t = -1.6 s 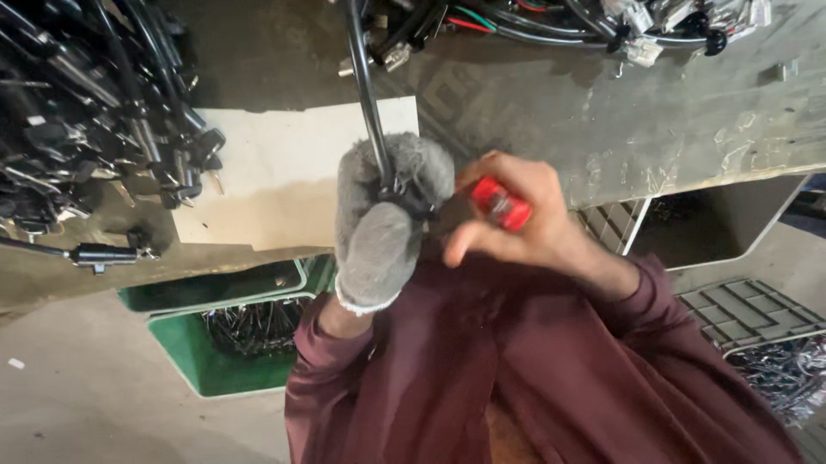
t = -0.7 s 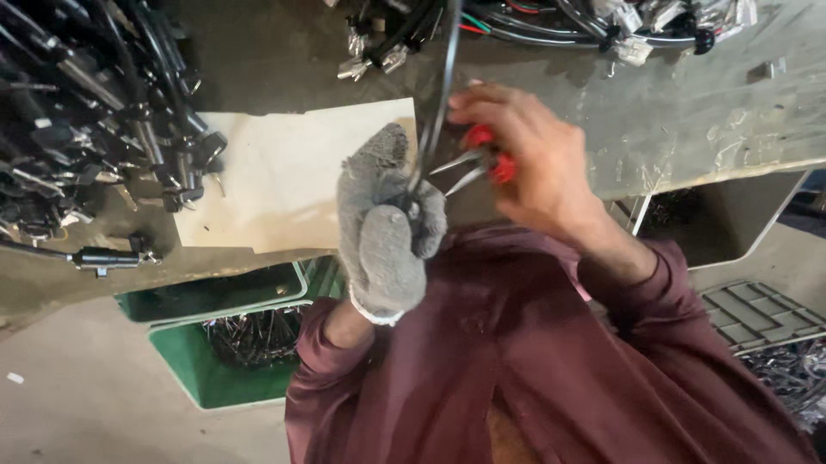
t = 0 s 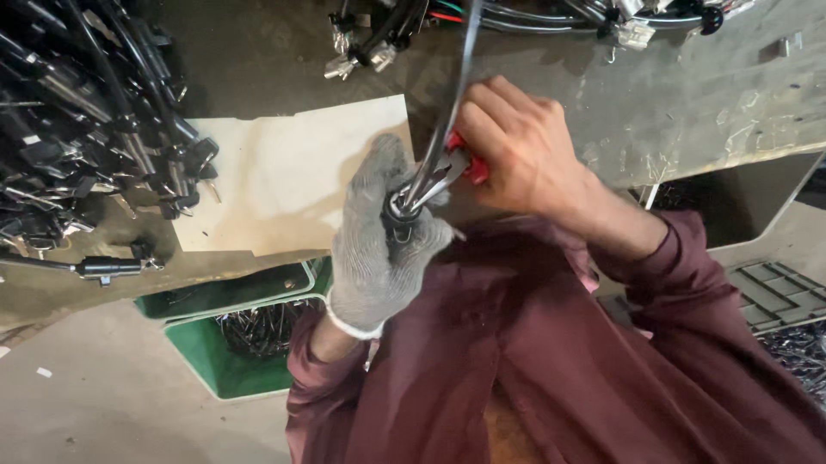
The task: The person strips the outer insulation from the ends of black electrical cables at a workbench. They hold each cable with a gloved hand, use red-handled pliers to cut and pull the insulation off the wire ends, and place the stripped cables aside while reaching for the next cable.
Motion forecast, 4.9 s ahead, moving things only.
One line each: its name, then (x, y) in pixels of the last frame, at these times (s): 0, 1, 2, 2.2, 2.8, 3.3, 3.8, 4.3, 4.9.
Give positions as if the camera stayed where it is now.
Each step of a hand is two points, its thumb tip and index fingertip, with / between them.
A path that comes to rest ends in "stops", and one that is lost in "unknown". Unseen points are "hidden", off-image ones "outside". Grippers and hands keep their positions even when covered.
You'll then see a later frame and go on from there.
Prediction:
red-handled pliers: (454, 165) (458, 196) (473, 191) (475, 192) (452, 164) (479, 121) stops
black cable with key switch: (430, 161) (438, 148) (461, 150) (475, 158) (399, 204) (228, 108) (246, 99) stops
black cable with key switch: hidden hidden hidden hidden hidden hidden hidden (450, 150) (408, 368)
left hand: (445, 228)/(382, 148) (426, 209)/(386, 164) (456, 214)/(415, 138) (470, 232)/(435, 144) (391, 230)/(345, 178) (387, 160)/(320, 102) (443, 169)/(417, 111) (445, 194)/(439, 174) (447, 186)/(466, 170)
right hand: (439, 169)/(461, 131) (446, 210)/(463, 173) (466, 199)/(468, 160) (465, 182)/(474, 153) (459, 165)/(464, 123) unknown

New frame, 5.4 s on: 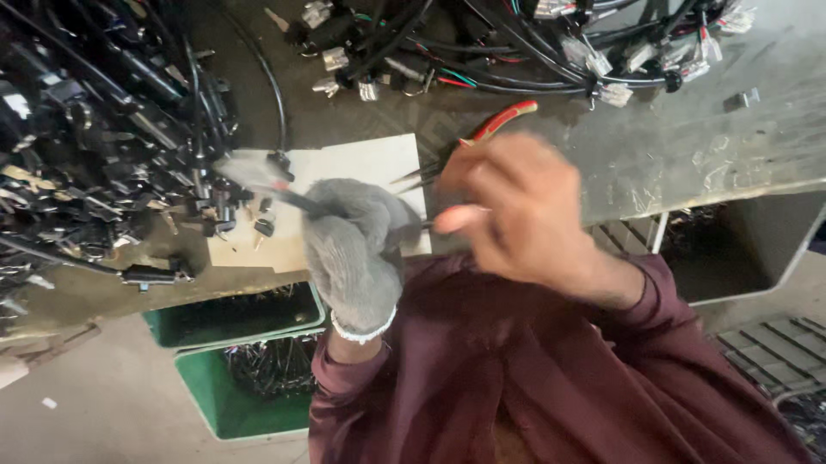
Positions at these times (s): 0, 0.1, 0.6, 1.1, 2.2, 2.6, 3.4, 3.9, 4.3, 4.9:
black cable with key switch: (310, 206) (454, 235) (482, 243) (426, 182) (344, 222) (345, 219) (367, 188) (361, 249) (403, 133) (444, 177)
left hand: (382, 242)/(410, 212) (474, 264)/(475, 219) (535, 259)/(514, 217) (407, 228)/(446, 238) (439, 221)/(419, 210) (429, 217)/(407, 197) (442, 210)/(431, 181) (445, 253)/(445, 209) (446, 205)/(452, 197) (454, 216)/(441, 173)
right hand: (434, 228)/(457, 207) (475, 252)/(482, 232) (779, 263)/(615, 281) (553, 93)/(514, 84) (445, 230)/(443, 185) (434, 230)/(435, 188) (453, 207)/(447, 206) (448, 240)/(443, 247) (453, 216)/(436, 199) (486, 190)/(461, 151)

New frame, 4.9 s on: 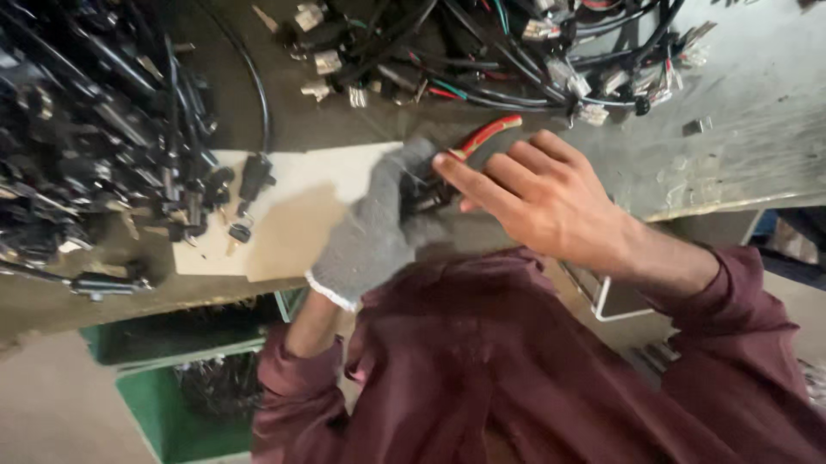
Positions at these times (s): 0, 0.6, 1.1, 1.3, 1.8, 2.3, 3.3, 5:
red-handled pliers: (472, 143) (472, 143) (472, 143) (463, 176) (463, 218) (445, 223) (439, 237) (449, 161)
black cable with key switch: (426, 187) (516, 177) (397, 163) (402, 179) (456, 204) (443, 209) (440, 195) hidden
left hand: (434, 226)/(422, 182) (445, 223)/(429, 182) (396, 223)/(405, 189) (403, 231)/(396, 204) (436, 252)/(407, 208) (432, 279)/(384, 205) (409, 245)/(372, 200) (384, 182)/(337, 137)
right hand: (467, 201)/(446, 161) (475, 207)/(461, 193) (419, 172)/(423, 129) (445, 214)/(457, 137) (462, 227)/(450, 213) (434, 225)/(443, 198) (437, 251)/(447, 216) (545, 99)/(549, 98)

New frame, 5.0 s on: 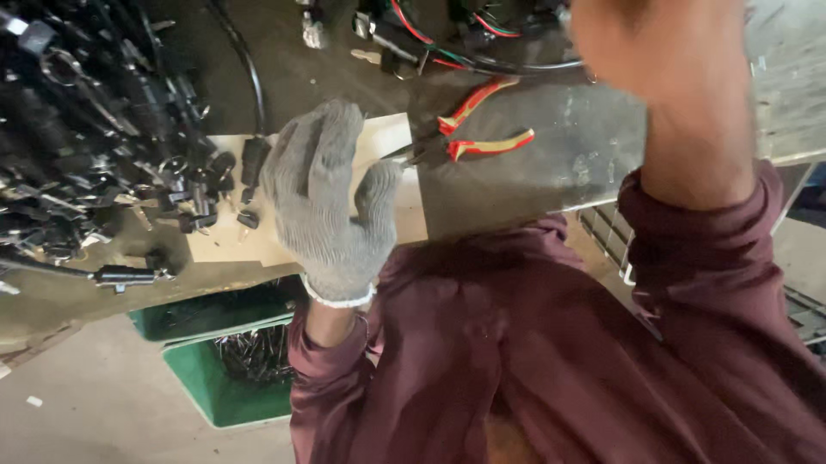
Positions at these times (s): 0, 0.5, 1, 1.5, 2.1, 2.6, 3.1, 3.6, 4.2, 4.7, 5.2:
red-handled pliers: (456, 137) (456, 137) (456, 137) (456, 137) (456, 137) (456, 137) (456, 137) (456, 137) (456, 137) (457, 130) (456, 183)
black cable with key switch: hidden (471, 140) (403, 222) (580, 228) (372, 120) (350, 226) (361, 167) (369, 184) (386, 160) (367, 132) (462, 174)
left hand: (391, 157)/(336, 113) (478, 261)/(482, 236) (391, 218)/(394, 174) (514, 258)/(528, 246) (395, 191)/(414, 153) (438, 212)/(408, 184) (436, 202)/(418, 165) (465, 228)/(456, 178) (452, 219)/(453, 204) (375, 198)/(385, 171) (449, 250)/(398, 155)
right hand: (567, 50)/(571, 48) (478, 156)/(466, 145) (430, 256)/(420, 220) (621, 279)/(546, 226) (483, 165)/(456, 114) (457, 197)/(443, 157) (457, 204)/(443, 161) (453, 216)/(433, 210) (447, 222)/(429, 184) (459, 167)/(482, 112) (442, 181)/(439, 151)

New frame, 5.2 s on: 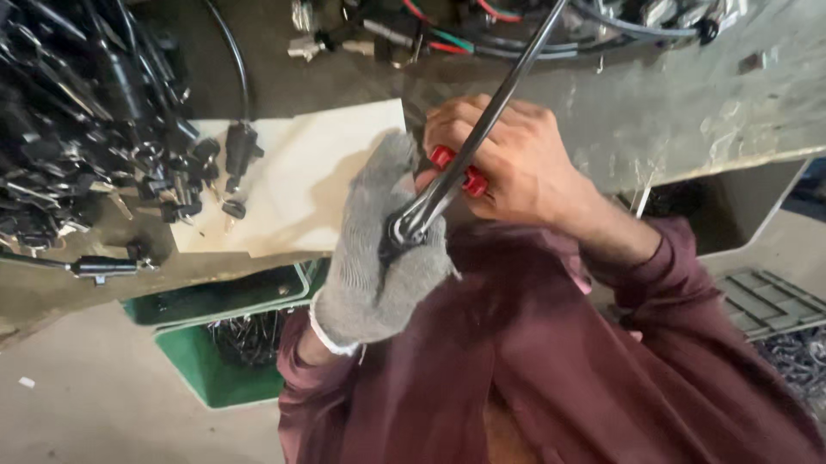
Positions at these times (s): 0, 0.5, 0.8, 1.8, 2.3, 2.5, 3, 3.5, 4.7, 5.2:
red-handled pliers: (452, 175) (453, 176) (447, 183) (444, 166) (442, 157) (472, 133) stops
black cable with key switch: (458, 165) (445, 159) (425, 161) (485, 175) (273, 204) hidden hidden hidden hidden hidden
black cable with key switch: hidden hidden hidden hidden hidden hidden (454, 206) (400, 195) (572, 249) (342, 170)
left hand: (443, 243)/(392, 144) (442, 238)/(382, 148) (441, 223)/(375, 173) (452, 268)/(435, 180) (326, 194)/(273, 160) (184, 160)/(62, 136) (471, 202)/(430, 136) (380, 185)/(391, 159) (512, 277)/(528, 262) (411, 176)/(399, 149)
right hand: (437, 170)/(435, 140) (445, 184)/(448, 149) (443, 192)/(453, 154) (426, 195)/(442, 166) (437, 186)/(448, 129) (459, 118)/(472, 59) (497, 154)/(498, 147) (456, 201)/(423, 207) outside/(694, 221) (452, 200)/(445, 140)

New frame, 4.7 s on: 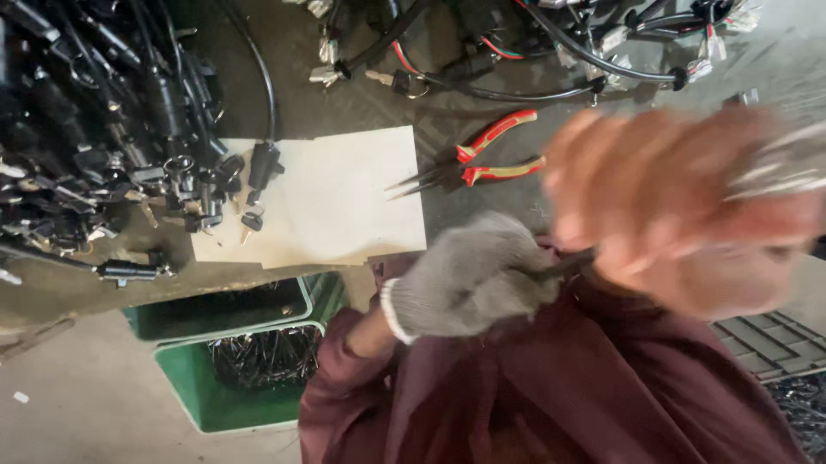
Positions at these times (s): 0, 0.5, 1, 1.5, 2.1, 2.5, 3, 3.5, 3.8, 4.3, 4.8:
red-handled pliers: (469, 165) (469, 165) (469, 165) (469, 165) (469, 165) (469, 165) (469, 165) (474, 199) (458, 202) (457, 202) (467, 207)
black cable with key switch: (568, 266) (354, 190) (348, 209) (356, 192) (351, 192) (351, 229) (325, 135) (444, 186) (463, 187) (436, 180) (456, 179)
left hand: (512, 295)/(528, 281) (418, 197)/(408, 172) (435, 209)/(422, 184) (440, 210)/(424, 176) (455, 216)/(451, 164) (441, 250)/(439, 245) (359, 200)/(371, 166) (418, 243)/(422, 209) (400, 226)/(406, 189) (441, 236)/(384, 189) (440, 230)/(390, 193)
right hand: (809, 233)/(678, 237) (457, 223)/(451, 166) (466, 210)/(455, 173) (452, 211)/(451, 173) (455, 207)/(445, 207) (438, 259)/(425, 257) (441, 230)/(461, 148) (463, 206)/(458, 184) (427, 202)/(466, 181) (458, 214)/(461, 181) (463, 221)/(473, 182)

